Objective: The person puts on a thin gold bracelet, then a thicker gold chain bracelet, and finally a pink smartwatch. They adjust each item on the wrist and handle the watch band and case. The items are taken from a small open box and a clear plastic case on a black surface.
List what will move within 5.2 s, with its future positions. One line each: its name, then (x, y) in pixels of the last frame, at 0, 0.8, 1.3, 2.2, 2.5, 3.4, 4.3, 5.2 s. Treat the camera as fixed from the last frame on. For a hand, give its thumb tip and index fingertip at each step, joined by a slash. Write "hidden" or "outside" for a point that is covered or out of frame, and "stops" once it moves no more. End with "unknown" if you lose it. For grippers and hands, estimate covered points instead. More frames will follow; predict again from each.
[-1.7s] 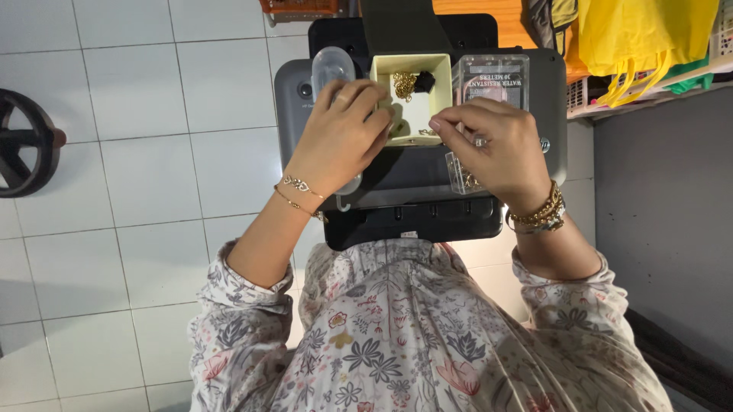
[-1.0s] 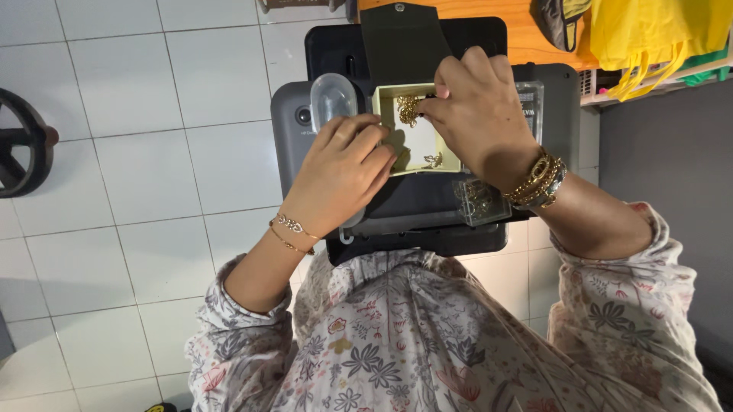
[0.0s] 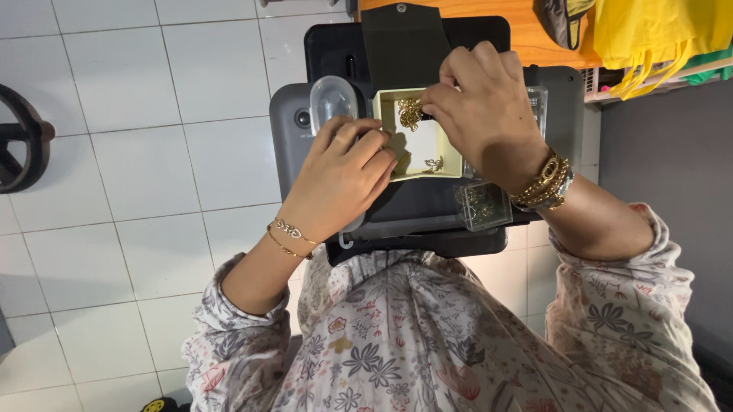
thick gold chain bracelet: (410, 111) (426, 118) (424, 154) (439, 170) (440, 165) (452, 148) (475, 137) (499, 136)
left hand: (390, 169)/(390, 155) (388, 165)/(388, 151) (404, 174)/(402, 150) (424, 193)/(431, 180) (426, 181)/(435, 170) (439, 171)/(451, 158) (426, 170)/(438, 170) (408, 192)/(413, 189)
right hand: (425, 110)/(431, 105) (454, 112)/(455, 101) (461, 147)/(454, 135) (452, 189)/(465, 157) (450, 188)/(456, 147) (460, 168)/(462, 152) (554, 119)/(571, 113) (614, 98)/(638, 83)

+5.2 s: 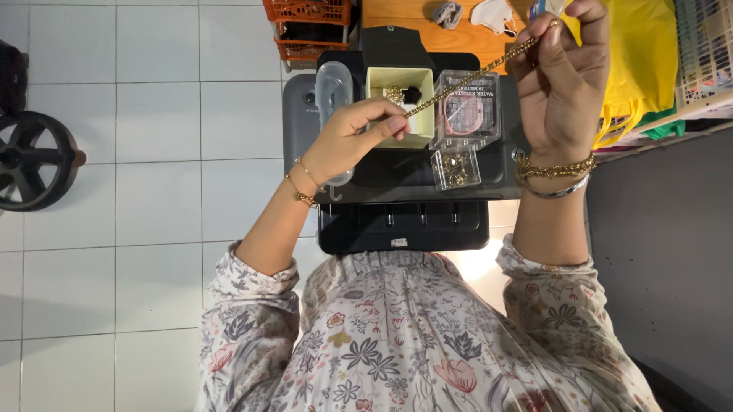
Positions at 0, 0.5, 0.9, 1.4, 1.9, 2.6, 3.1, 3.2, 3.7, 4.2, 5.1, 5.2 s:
thick gold chain bracelet: (472, 77) (453, 110) (430, 158) (413, 212) (379, 220) (365, 202) (362, 183) (363, 180) (365, 188) (374, 188) (355, 141) (356, 138)
left hand: (400, 124)/(404, 130) (387, 156)/(392, 158) (381, 195)/(384, 195) (409, 180)/(410, 175) (451, 188)/(465, 168) (471, 177)/(482, 154) (451, 186)/(452, 184) (448, 192)/(449, 189) (469, 229)/(465, 221) (480, 225)/(479, 218) (500, 75)/(502, 67) (499, 61)/(500, 56)
right hand: (552, 32)/(567, 21) (527, 62)/(536, 54) (486, 120)/(494, 99) (428, 203)/(426, 187) (394, 213)/(383, 194) (375, 159)/(363, 138) (370, 138)/(358, 118) (367, 132)/(355, 112) (359, 138)/(342, 123) (354, 124)/(342, 112) (386, 140)/(373, 103) (379, 148)/(374, 106)

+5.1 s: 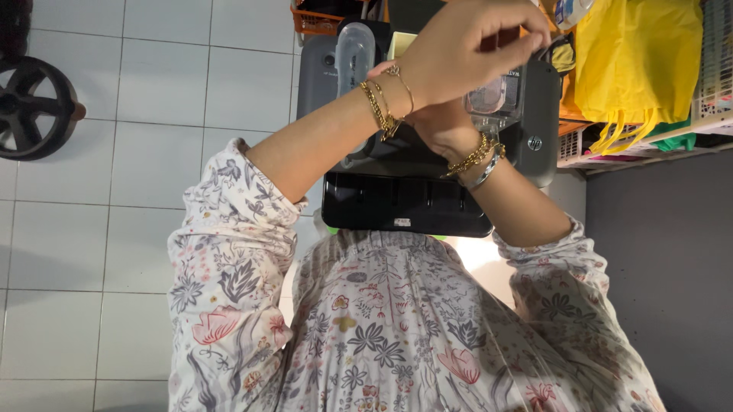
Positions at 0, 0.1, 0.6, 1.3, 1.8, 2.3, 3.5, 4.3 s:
thick gold chain bracelet: (373, 105) (374, 103) (374, 65) (363, 57) (370, 74) (371, 77) (386, 91) (384, 82)
left hand: (535, 47)/(537, 41) (535, 33)/(536, 30) outside/(474, 9) outside/(430, 1) outside/(462, 14) (472, 2)/(470, 23) (483, 1)/(470, 15) (483, 2)/(477, 27)
right hand: (405, 108)/(396, 69) (397, 116)/(396, 72) (366, 115)/(363, 101) (362, 137)/(363, 126) (381, 125)/(392, 117) (403, 114)/(412, 105) (413, 119)/(417, 106) (407, 134)/(428, 110)

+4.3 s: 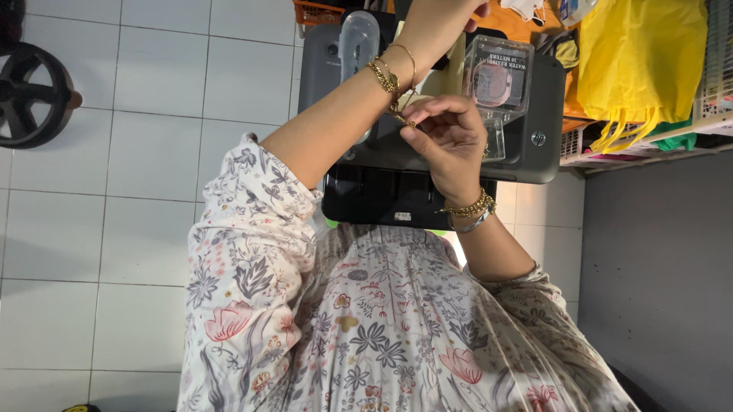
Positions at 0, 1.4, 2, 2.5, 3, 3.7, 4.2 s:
thick gold chain bracelet: (384, 79) (395, 93) (397, 94) (395, 96) (392, 98) (391, 102) (391, 104)
left hand: outside/(479, 23) (501, 1)/(491, 14) (502, 1)/(489, 17) (492, 3)/(471, 33) outside/(455, 34) stops

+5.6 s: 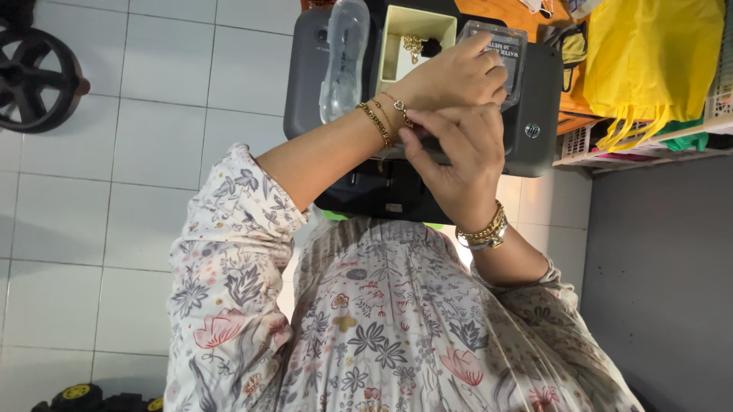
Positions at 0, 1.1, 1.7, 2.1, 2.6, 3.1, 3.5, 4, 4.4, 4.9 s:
thick gold chain bracelet: (376, 124) (345, 133) (269, 135) (246, 111) (258, 89) (261, 88) (257, 68) (257, 54) (258, 55) (257, 67)
cream jewelry box with black lid: (417, 48) (417, 48) (417, 48) (376, 27) (382, 16) (388, 25) (387, 12) (386, 18) (386, 25) (388, 36)
left hand: (491, 92)/(484, 87) (446, 67)/(449, 59) (369, 73)/(382, 61) (355, 32)/(357, 11) outside (362, 8)/outside outside outside outside outside
right hand: (407, 130)/(417, 110) (436, 112)/(447, 97) (418, 95)/(422, 90) (401, 112)/(406, 95) (407, 116)/(406, 104) (410, 123)/(407, 105) (410, 122)/(406, 105) (414, 128)/(408, 110) (415, 124)/(409, 104) (410, 122)/(408, 104)

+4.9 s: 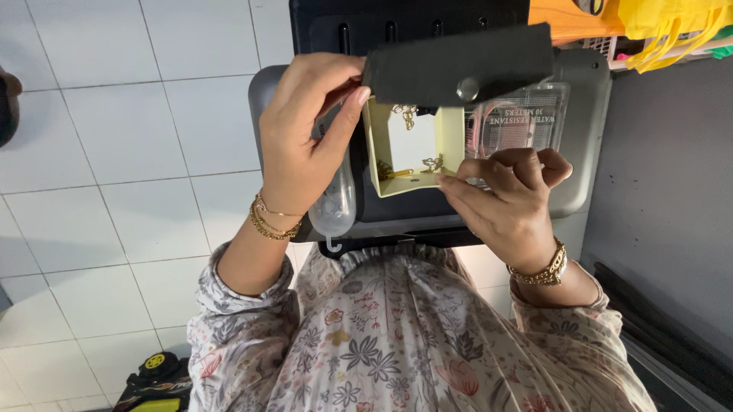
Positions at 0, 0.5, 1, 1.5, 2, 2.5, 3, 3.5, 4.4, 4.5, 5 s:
thick gold chain bracelet: (273, 229) (272, 236) (276, 240) (270, 243) (268, 248) (268, 246) (309, 263) (329, 270) (348, 295) (349, 297) (358, 303)
cream jewelry box with black lid: (418, 135) (423, 133) (428, 134) (415, 134) (407, 131) (407, 125) (419, 117) stops
clear case with pink smartwatch: (518, 124) (518, 124) (518, 124) (518, 124) (518, 124) (518, 124) (518, 124) (531, 121) (578, 152) (556, 166) (492, 192)
left hand: (362, 90)/(362, 68) (363, 98)/(365, 87) (356, 116)/(371, 101) (356, 122)/(368, 118) (351, 130)/(369, 127) (349, 140)/(375, 126) (430, 196)/(440, 153) (428, 181)/(445, 151) (476, 201)/(447, 120) (481, 207)/(445, 105) (466, 227)/(448, 131)
right hand: (448, 190)/(444, 177) (447, 200)/(450, 185) (463, 196)/(528, 156) (460, 197)/(474, 179) (452, 199)/(454, 188) (462, 198)/(469, 189) (485, 160)/(592, 92) (487, 145)/(594, 47) (566, 186)/outside (567, 220)/outside (529, 249)/(614, 113)

